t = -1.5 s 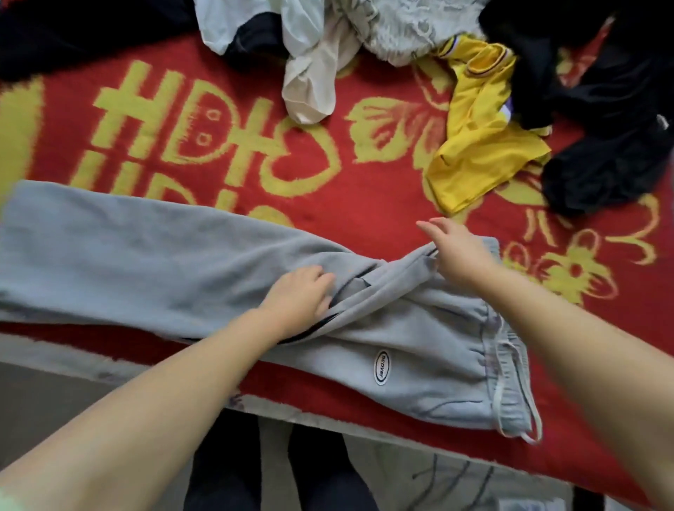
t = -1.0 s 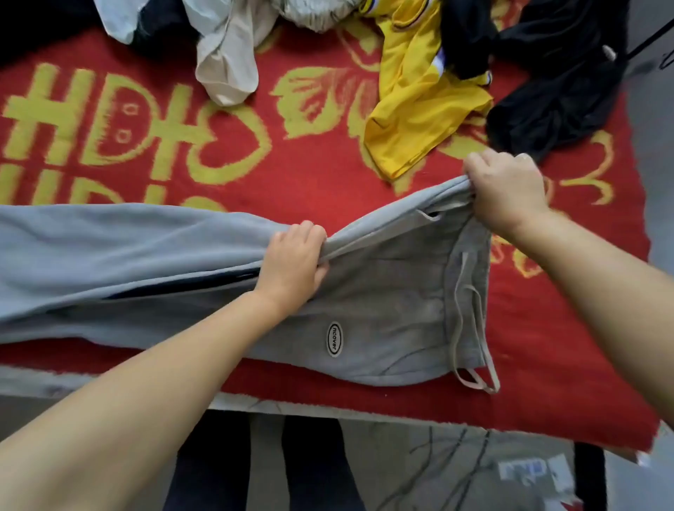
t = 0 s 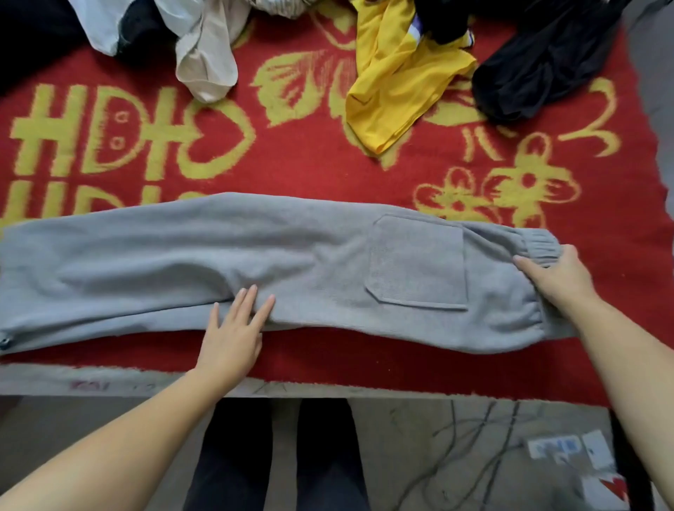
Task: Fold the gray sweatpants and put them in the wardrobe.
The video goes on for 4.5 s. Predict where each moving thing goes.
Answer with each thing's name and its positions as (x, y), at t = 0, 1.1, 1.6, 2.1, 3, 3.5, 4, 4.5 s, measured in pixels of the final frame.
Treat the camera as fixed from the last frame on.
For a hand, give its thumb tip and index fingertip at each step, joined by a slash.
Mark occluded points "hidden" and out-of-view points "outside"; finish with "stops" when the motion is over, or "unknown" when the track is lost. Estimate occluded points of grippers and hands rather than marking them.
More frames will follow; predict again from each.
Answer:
gray sweatpants: (290, 269) (238, 282) (182, 285) (142, 278) (75, 266) outside (19, 283) (2, 283)
left hand: (259, 339)/(268, 297) (312, 291)/(312, 273) (200, 265)/(186, 249) (219, 257)/(245, 258) (79, 264)/(95, 251) outside outside (92, 319)/(9, 301)
right hand: (513, 260)/(539, 256) (458, 231)/(472, 219) (376, 267)/(398, 260) (246, 238)/(257, 215) (56, 245)/(88, 231) outside (56, 223)/(50, 206) (97, 269)/(31, 272)

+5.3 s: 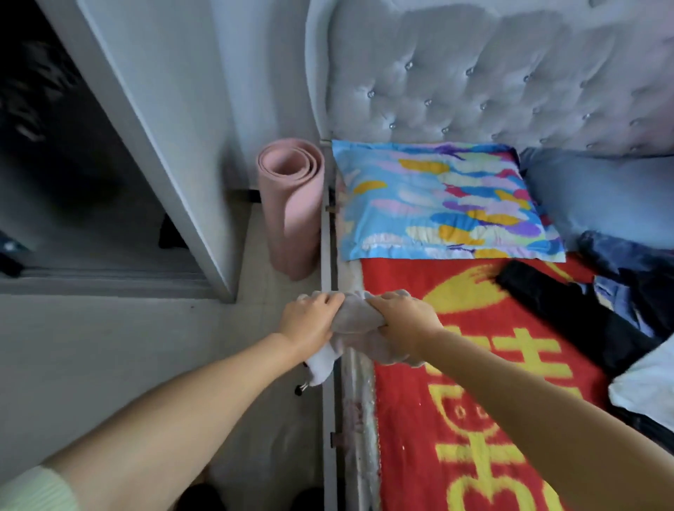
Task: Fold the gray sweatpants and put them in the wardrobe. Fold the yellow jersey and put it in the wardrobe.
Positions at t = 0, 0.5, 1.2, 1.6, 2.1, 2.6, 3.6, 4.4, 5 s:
gray sweatpants: (356, 325) (3, 333) (17, 236) (108, 193) (189, 194) (191, 203) (33, 116) hidden hidden
left hand: (331, 319)/(339, 293) outside outside/(14, 217) (98, 198)/(107, 180) (185, 214)/(191, 199) (181, 232)/(192, 216) (57, 146)/(74, 152) (193, 406)/(198, 397) outside
right hand: (382, 332)/(365, 299) (33, 314)/(24, 298) (38, 228)/(33, 221) (126, 199)/(122, 178) (203, 210)/(201, 198) (204, 233)/(205, 220) (85, 163)/(99, 170) outside outside

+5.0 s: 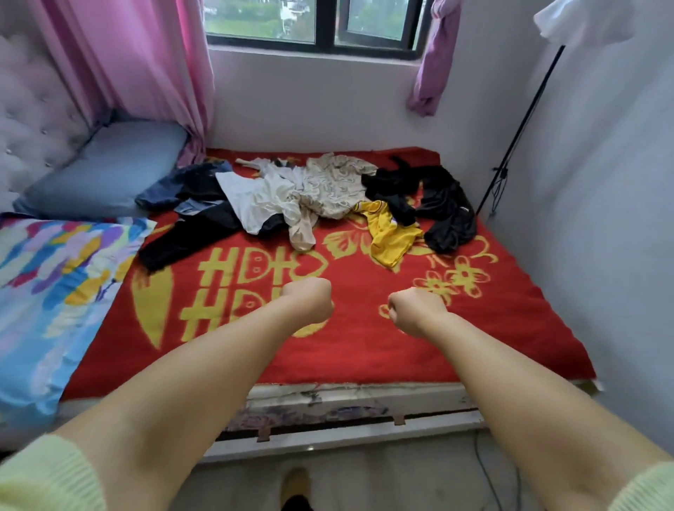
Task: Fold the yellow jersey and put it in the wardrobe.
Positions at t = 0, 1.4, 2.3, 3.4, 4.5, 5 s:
yellow Lakers jersey: (388, 234) (393, 228) (379, 217) (360, 157) (392, 141) (402, 147)
left hand: (325, 296)/(319, 302) (380, 247)/(371, 234) (385, 221)/(390, 222) (378, 153)/(375, 141) (393, 65)/(395, 73) (338, 55)/(342, 61)
right hand: (393, 303)/(395, 309) (387, 267)/(384, 255) (391, 229)/(379, 240) (377, 115)/(370, 107) (394, 84)/(390, 59) (456, 72)/(447, 73)

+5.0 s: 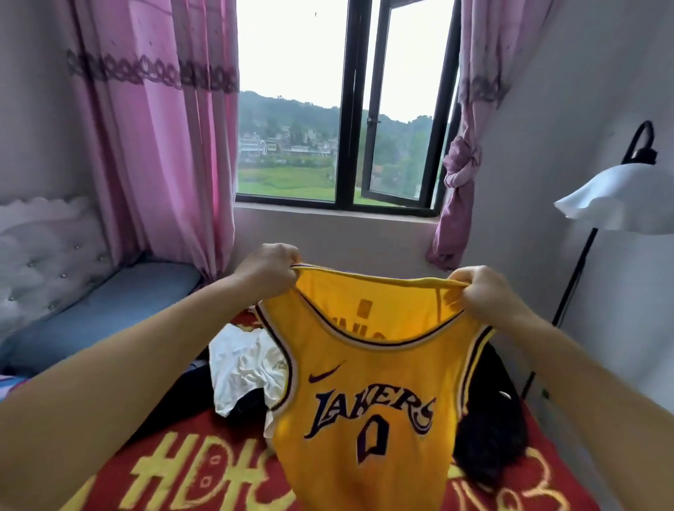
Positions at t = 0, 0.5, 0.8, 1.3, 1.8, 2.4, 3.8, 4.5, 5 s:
yellow Lakers jersey: (374, 400) (368, 384) (365, 375) (356, 355) (347, 361) (366, 344) outside outside outside

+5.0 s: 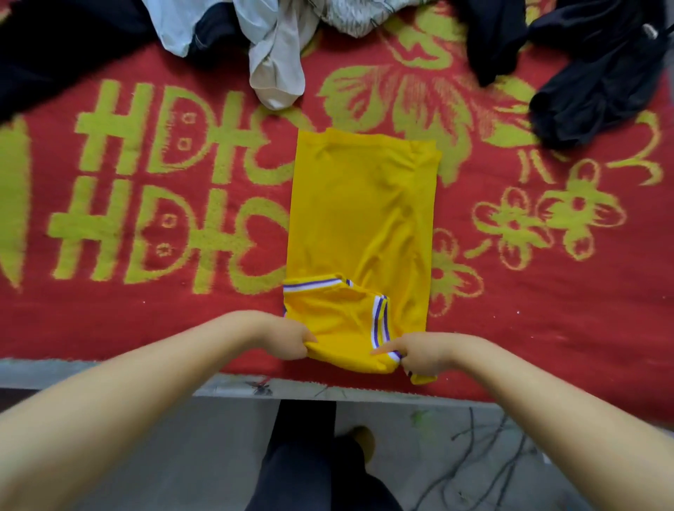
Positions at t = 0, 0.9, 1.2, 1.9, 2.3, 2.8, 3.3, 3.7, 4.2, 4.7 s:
yellow Lakers jersey: (361, 253) (364, 216) (364, 214) (365, 223) (363, 222) (365, 220) (366, 185) (348, 200) outside outside
left hand: (298, 348)/(306, 355) (339, 274)/(338, 239) (304, 278)/(336, 244) (313, 178)/(323, 181) (348, 211)/(345, 179) (335, 275)/(346, 225) (315, 194)/(344, 168) (242, 227)/(299, 157) outside unknown
right hand: (412, 357)/(370, 352) (364, 279)/(370, 237) (406, 286)/(380, 246) (413, 179)/(406, 171) (365, 222)/(366, 195) (376, 281)/(360, 229) (413, 202)/(388, 171) (454, 225)/(392, 160) outside outside

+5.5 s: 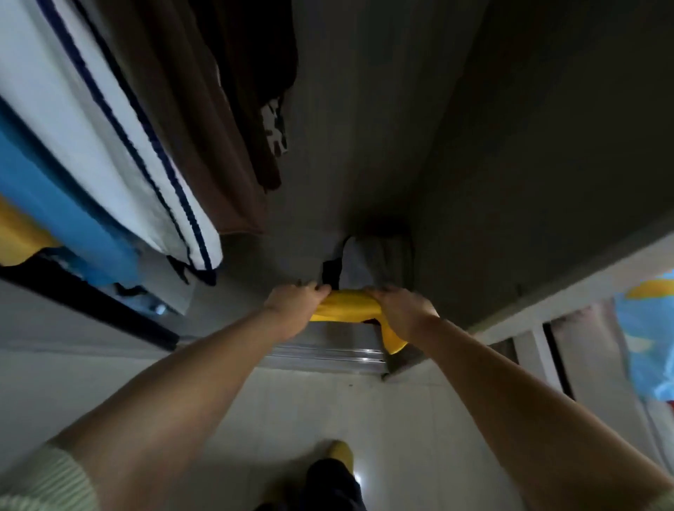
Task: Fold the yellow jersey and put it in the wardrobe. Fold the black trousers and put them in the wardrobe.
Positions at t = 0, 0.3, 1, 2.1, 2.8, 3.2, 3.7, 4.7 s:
yellow Lakers jersey: (350, 309) (359, 266) (378, 271) (385, 269) (385, 269) hidden hidden hidden
left hand: (302, 303)/(326, 286) (331, 260)/(340, 250) (357, 290)/(374, 274) (385, 212)/(390, 209) outside unknown
right hand: (390, 310)/(362, 283) (384, 273)/(373, 248) (391, 290)/(381, 276) (407, 229)/(412, 232) outside unknown

